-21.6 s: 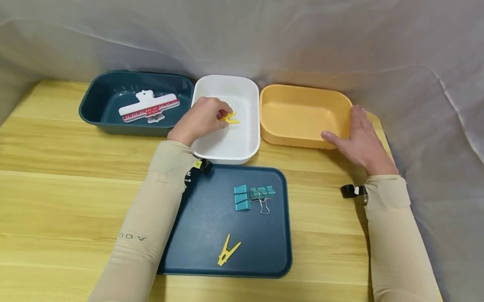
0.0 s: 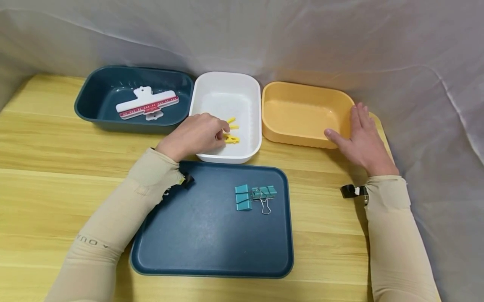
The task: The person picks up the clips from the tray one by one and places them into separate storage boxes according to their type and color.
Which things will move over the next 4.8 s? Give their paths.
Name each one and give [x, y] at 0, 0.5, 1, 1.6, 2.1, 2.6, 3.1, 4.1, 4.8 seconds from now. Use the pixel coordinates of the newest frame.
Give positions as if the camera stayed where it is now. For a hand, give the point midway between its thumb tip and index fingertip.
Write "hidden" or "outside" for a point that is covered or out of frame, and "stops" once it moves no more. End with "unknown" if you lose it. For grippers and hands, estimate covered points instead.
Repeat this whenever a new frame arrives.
left hand: [229, 138] [229, 137] [230, 137] [233, 134] [241, 142] [252, 157] [259, 179] [256, 197] [250, 200]

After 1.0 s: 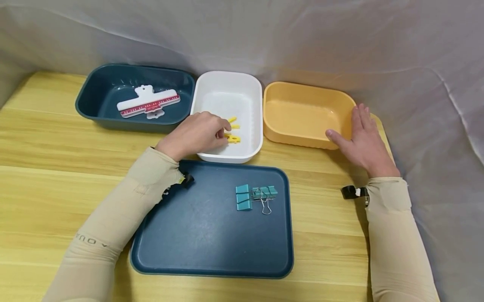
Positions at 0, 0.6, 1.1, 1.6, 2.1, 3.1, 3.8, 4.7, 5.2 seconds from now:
left hand: [231, 136] [234, 134] [242, 142] [254, 157] [260, 179] [257, 197] [251, 200] [245, 204] [246, 207]

